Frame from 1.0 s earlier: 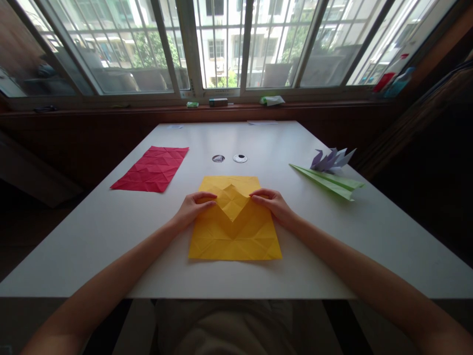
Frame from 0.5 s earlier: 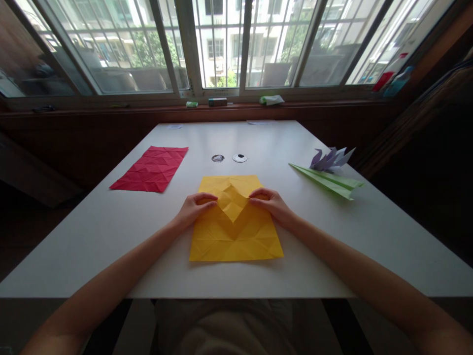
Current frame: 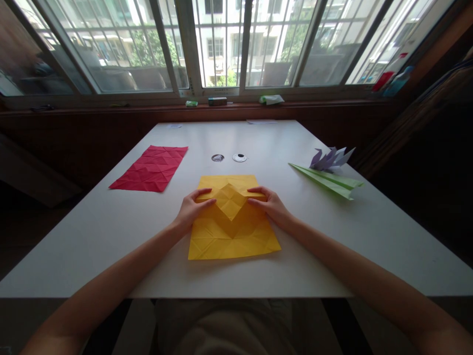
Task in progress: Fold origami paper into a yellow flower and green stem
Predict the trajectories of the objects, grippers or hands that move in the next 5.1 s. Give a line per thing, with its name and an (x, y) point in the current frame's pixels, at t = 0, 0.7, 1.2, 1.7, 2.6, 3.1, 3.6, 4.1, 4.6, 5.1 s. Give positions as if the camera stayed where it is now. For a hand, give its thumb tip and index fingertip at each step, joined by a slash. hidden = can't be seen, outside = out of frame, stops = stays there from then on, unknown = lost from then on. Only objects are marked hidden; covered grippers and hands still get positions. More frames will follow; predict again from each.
yellow origami paper: (232, 214) (231, 214) (231, 212) (231, 215) (233, 211) (233, 207) (232, 203) (235, 219) (236, 217) (235, 202)
left hand: (215, 199)/(212, 190) (217, 200)/(214, 195) (218, 200)/(216, 191) (213, 197)/(213, 190) (211, 196)/(209, 184) (208, 199)/(209, 192) (209, 199)/(209, 196) (208, 204)/(205, 203) (207, 201)/(204, 203) (194, 184)/(204, 187)
right hand: (249, 200)/(248, 192) (249, 201)/(247, 195) (250, 201)/(247, 196) (254, 193)/(250, 194) (254, 196)/(258, 177) (255, 197)/(254, 188) (254, 199)/(253, 196) (258, 203)/(259, 202) (259, 204)/(261, 201) (261, 198)/(262, 192)

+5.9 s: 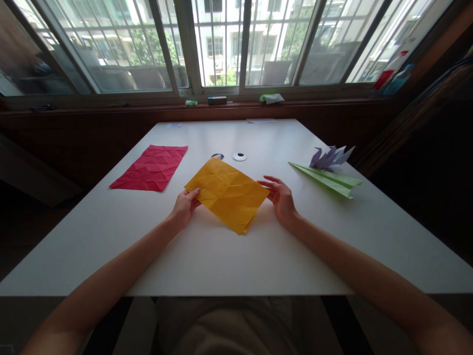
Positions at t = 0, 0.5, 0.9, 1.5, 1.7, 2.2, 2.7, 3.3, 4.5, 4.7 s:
yellow origami paper: (228, 193) (241, 228) (242, 228) (242, 227) (241, 225) (240, 218) (242, 222) (238, 218) (241, 213) (241, 213)
left hand: (201, 190)/(203, 185) (216, 202)/(221, 200) (217, 201)/(221, 199) (219, 202)/(223, 204) (220, 206)/(222, 209) (213, 202)/(217, 205) (214, 209)/(222, 214) (217, 206)/(223, 204) (222, 220)/(221, 233) (221, 221)/(221, 233)
right hand: (272, 184)/(264, 179) (256, 191)/(249, 187) (253, 199)/(249, 187) (253, 199)/(251, 186) (254, 196)/(254, 185) (259, 193)/(258, 182) (260, 193)/(257, 184) (256, 197)/(249, 195) stops

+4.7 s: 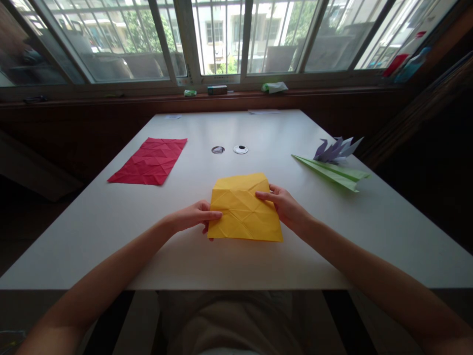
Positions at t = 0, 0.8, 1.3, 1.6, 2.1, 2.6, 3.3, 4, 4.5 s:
yellow origami paper: (243, 207) (243, 208) (243, 208) (243, 207) (234, 194) (234, 192) (231, 199) (235, 198) (233, 208)
left hand: (222, 216)/(221, 229) (223, 216)/(219, 230) (223, 216)/(216, 229) (223, 216)/(214, 229) (220, 203)/(214, 216) (221, 201)/(219, 213) (214, 192)/(218, 191) (220, 200)/(223, 199) (216, 196)/(220, 195)
right hand: (258, 194)/(254, 188) (257, 193)/(254, 188) (257, 193)/(254, 188) (257, 193)/(253, 187) (253, 200)/(248, 197) (255, 194)/(258, 197) (254, 194)/(252, 198) (257, 192)/(259, 195) (252, 199)/(251, 199)

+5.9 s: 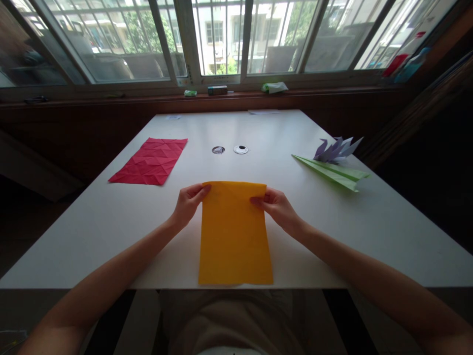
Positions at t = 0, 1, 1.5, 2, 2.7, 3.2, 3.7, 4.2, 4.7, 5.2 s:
yellow origami paper: (235, 232) (236, 234) (241, 237) (245, 246) (239, 210) (236, 209) stops
left hand: (210, 188)/(214, 189) (214, 191)/(216, 193) (218, 196)/(219, 195) (224, 207)/(224, 208) (211, 205)/(204, 207) (208, 204)/(217, 178) (220, 214)/(235, 209) (230, 235)/(240, 207) (230, 230)/(239, 206) (229, 223)/(237, 203)
right hand: (252, 200)/(249, 196) (262, 186)/(255, 195) (259, 190)/(254, 194) (248, 205)/(245, 199) (263, 195)/(259, 187) (251, 204)/(253, 201) (245, 209)/(237, 203) unknown

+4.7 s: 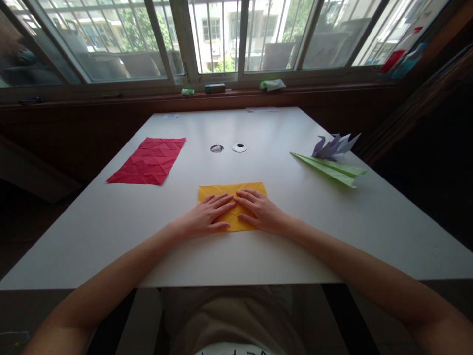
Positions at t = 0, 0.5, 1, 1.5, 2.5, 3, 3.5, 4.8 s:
yellow origami paper: (233, 207) (232, 208) (228, 213) (229, 213) (229, 214) (229, 214) (229, 214) (233, 226)
left hand: (229, 227)/(238, 203) (228, 220)/(236, 201) (226, 212)/(231, 197) (224, 208)/(228, 194) (224, 209)/(229, 195) (224, 209)/(227, 196) (220, 202)/(222, 190) (220, 201)/(226, 196)

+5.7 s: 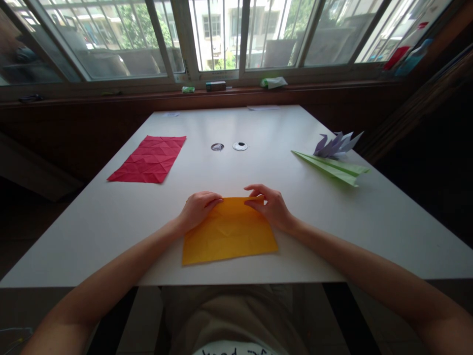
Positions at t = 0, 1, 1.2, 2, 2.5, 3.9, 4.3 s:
yellow origami paper: (231, 230) (232, 212) (234, 210) (226, 210) stops
left hand: (221, 200)/(224, 202) (223, 205)/(228, 190) (228, 216)/(234, 197) (226, 215)/(229, 194) (226, 216)/(229, 193) (226, 216)/(232, 196) (226, 216)/(232, 197)
right hand: (246, 201)/(245, 191) (251, 197)/(252, 180) (252, 195)/(254, 178) (242, 213)/(234, 215) (242, 213)/(235, 218) (241, 213)/(233, 199) (241, 212)/(231, 206)

